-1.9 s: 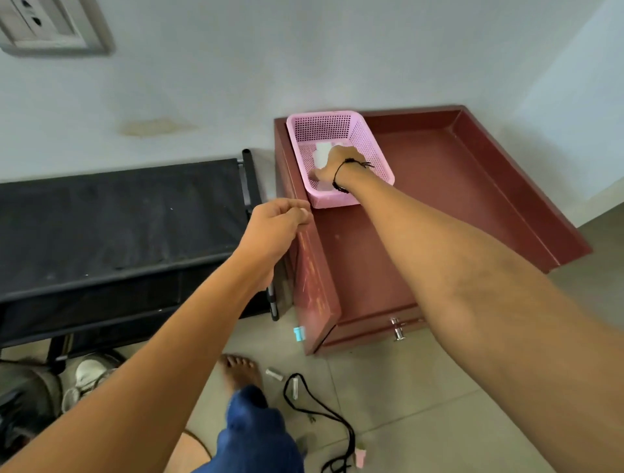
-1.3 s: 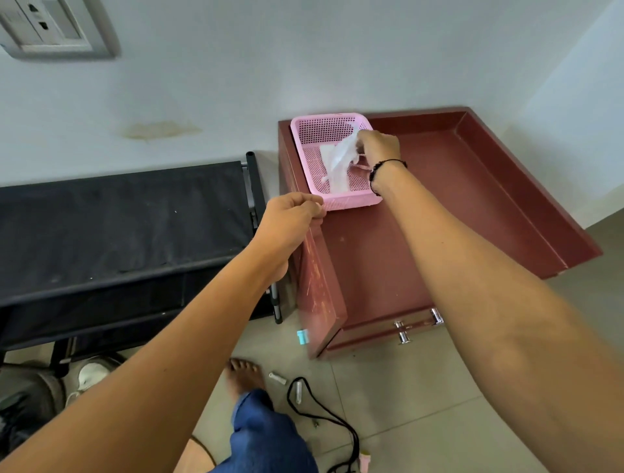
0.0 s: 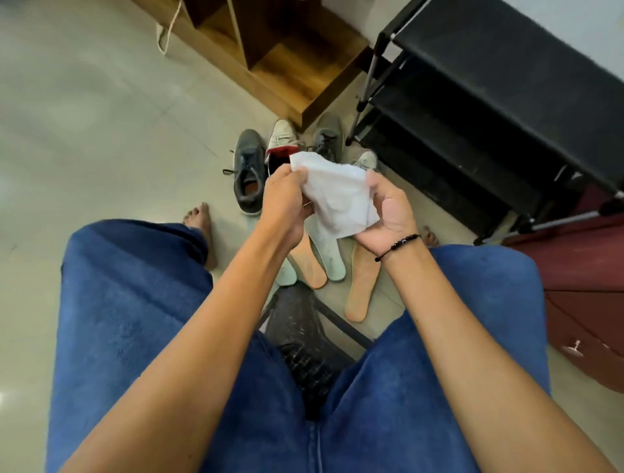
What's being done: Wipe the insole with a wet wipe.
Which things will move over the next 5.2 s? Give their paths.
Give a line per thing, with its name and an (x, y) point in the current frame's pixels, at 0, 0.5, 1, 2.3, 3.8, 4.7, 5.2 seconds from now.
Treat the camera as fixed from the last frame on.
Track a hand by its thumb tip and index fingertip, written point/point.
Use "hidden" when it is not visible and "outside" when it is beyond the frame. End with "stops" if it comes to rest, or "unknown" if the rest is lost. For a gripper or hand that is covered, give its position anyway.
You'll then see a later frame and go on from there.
white wet wipe: (334, 193) (280, 185) (368, 162) outside (282, 231) (292, 206) (318, 179)
folded white wet wipe: hidden (323, 178) (406, 168) outside hidden hidden hidden
mint green insole: (285, 267) (285, 267) (285, 267) hidden (269, 246) (289, 248) (326, 231)
left hand: (303, 175)/(314, 169) (252, 168)/(286, 153) (367, 144)/(368, 136) outside (259, 244)/(253, 246) (277, 232)/(283, 225) (303, 193)/(325, 173)
right hand: (357, 175)/(336, 170) (335, 181)/(323, 165) (396, 173)/(393, 147) outside (288, 233)/(286, 226) (301, 214)/(294, 202) (323, 176)/(322, 172)

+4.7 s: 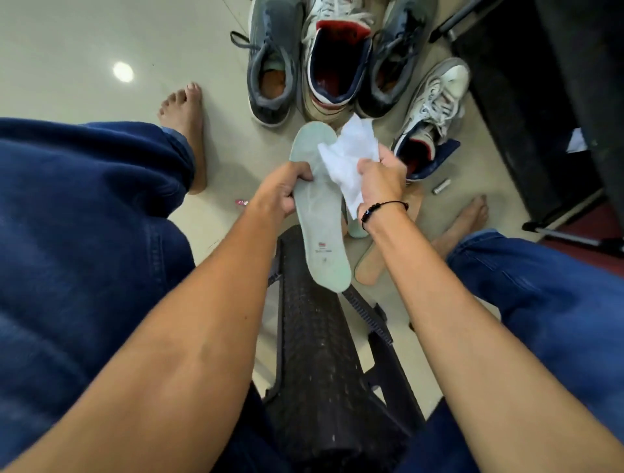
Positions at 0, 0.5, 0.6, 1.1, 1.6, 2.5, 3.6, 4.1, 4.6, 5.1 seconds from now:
white wet wipe: (348, 159) (523, 237) (537, 276) (551, 92) (509, 31) (505, 38) (580, 24) outside (441, 114) (433, 215)
mint green insole: (320, 207) (458, 302) (475, 351) (445, 379) (452, 381) (450, 434) (445, 407) (447, 379) (435, 338) (436, 377)
left hand: (309, 183)/(320, 173) (468, 253)/(512, 198) (505, 201)/(594, 212) (411, 99)/(605, 141) (415, 42)/(605, 45) unknown
right hand: (358, 174)/(350, 149) (564, 259)/(525, 211) (588, 293)/(553, 256) outside (573, 58)/outside (481, 116)/outside (616, 74)/outside unknown

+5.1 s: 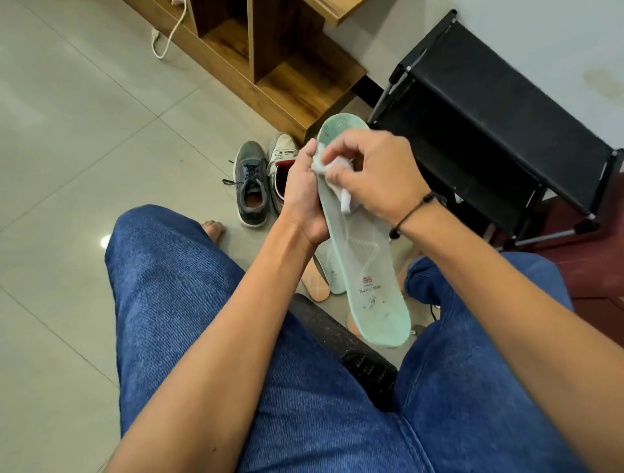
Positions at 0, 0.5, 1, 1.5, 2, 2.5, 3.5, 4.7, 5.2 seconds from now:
white wet wipe: (333, 176) (330, 202) (324, 211) (326, 188) (321, 192) (340, 211) (330, 200) (348, 259) (347, 229)
mint green insole: (359, 232) (357, 230) (347, 225) (348, 224) (352, 228) (344, 211) (335, 183) (317, 179) (329, 177)
left hand: (325, 140)/(360, 149) (324, 145)/(358, 152) (312, 144)/(356, 152) (303, 139)/(356, 148) (309, 145)/(359, 154) (297, 141)/(344, 148) (305, 150)/(361, 156) (286, 151)/(342, 147) (301, 147)/(356, 155)
right hand: (328, 165)/(321, 156) (318, 181)/(315, 180) (316, 214)/(302, 190) (323, 184)/(317, 182) (318, 187)/(311, 184) (331, 202)/(326, 196) (331, 197)/(318, 191) (349, 255)/(342, 252) (349, 235)/(344, 225)

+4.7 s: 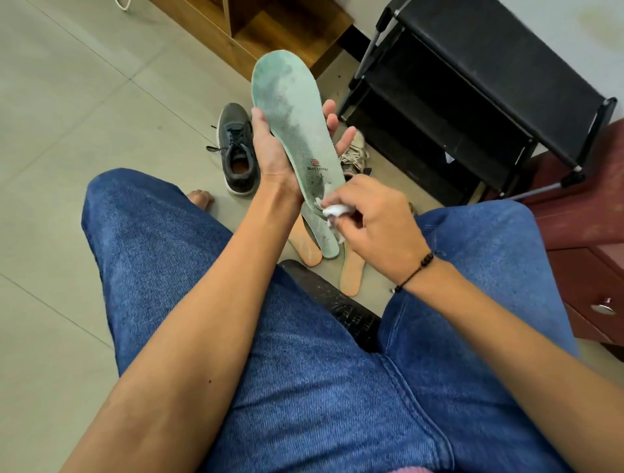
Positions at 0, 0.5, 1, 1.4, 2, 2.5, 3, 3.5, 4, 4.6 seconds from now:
white wet wipe: (334, 214) (332, 183) (332, 124) (340, 118) (348, 113) (325, 139) (331, 128) (322, 129) (332, 111) (351, 84)
mint green insole: (301, 135) (313, 131) (326, 135) (335, 139) (336, 133) (325, 161) (339, 176) (336, 177) (340, 179) (346, 182)
left hand: (266, 105)/(325, 98) (282, 98)/(340, 107) (299, 102)/(350, 107) (307, 106)/(358, 114) (310, 105)/(359, 108) (300, 114)/(340, 95) (295, 101)/(340, 105) (297, 99)/(342, 107) (310, 104)/(353, 110) (316, 103)/(358, 108)
right hand: (335, 210)/(328, 207) (334, 188)/(329, 179) (340, 128)/(334, 125) (344, 117)/(337, 117) (346, 107)/(344, 104) (331, 148)/(328, 143) (337, 127)/(336, 126) (331, 139)/(330, 139) (326, 113)/(338, 111) (347, 74)/(351, 75)

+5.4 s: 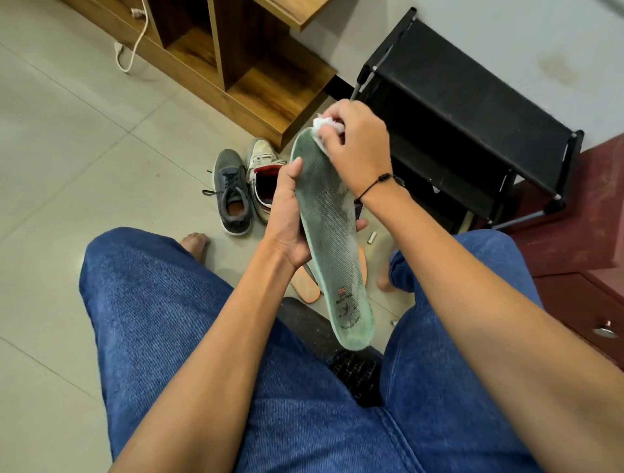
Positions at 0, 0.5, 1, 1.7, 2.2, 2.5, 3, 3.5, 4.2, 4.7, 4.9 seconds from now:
white wet wipe: (327, 131) (306, 140) (308, 140) (309, 149) (295, 166) (271, 187) (303, 151) (286, 163) (272, 247) (274, 255) (273, 247)
mint green insole: (331, 237) (329, 237) (329, 241) (328, 250) (322, 252) (318, 254) (323, 261) (325, 266) (314, 247) (305, 232) (301, 227)
left hand: (303, 161)/(345, 169) (292, 152)/(344, 163) (297, 155)/(347, 165) (289, 156)/(339, 162) (265, 161)/(315, 160) (259, 158)/(298, 156) (270, 163)/(320, 162) (267, 162)/(327, 165) (255, 161)/(319, 168) (242, 167)/(307, 167) (246, 170)/(304, 173)
right hand: (327, 122)/(326, 122) (302, 135)/(306, 136) (306, 131)/(307, 132) (305, 135)/(312, 134) (288, 155)/(298, 153) (273, 182)/(272, 181) (309, 148)/(305, 153) (293, 169)/(291, 172) (285, 261)/(285, 260) (290, 268)/(289, 268) (279, 247)/(275, 246)

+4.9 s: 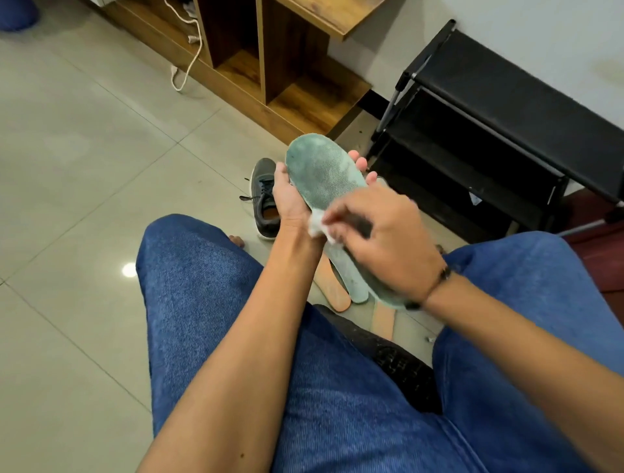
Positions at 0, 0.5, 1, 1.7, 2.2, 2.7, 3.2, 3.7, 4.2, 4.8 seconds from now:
white wet wipe: (320, 224) (337, 162) (317, 216) (329, 233) (342, 203) (336, 222) (348, 191) (349, 188) (353, 211) (352, 213)
mint green insole: (343, 216) (342, 171) (326, 166) (307, 169) (296, 140) (292, 146) (299, 152) (307, 144) (309, 183) (310, 181)
left hand: (292, 158)/(347, 162) (296, 139)/(373, 146) (290, 148)/(371, 143) (275, 152)/(347, 150) (272, 148)/(351, 153) (276, 152)/(344, 162) (278, 153)/(358, 152) (289, 160)/(347, 153) (280, 154)/(336, 154) (292, 169)/(342, 160)
right hand: (326, 224)/(322, 224) (337, 154)/(337, 147) (322, 219)/(313, 212) (332, 222)/(320, 220) (339, 200)/(340, 197) (328, 213)/(322, 209) (344, 185)/(344, 183) (342, 178)/(339, 174) (341, 202)/(339, 199) (340, 203)/(341, 202)

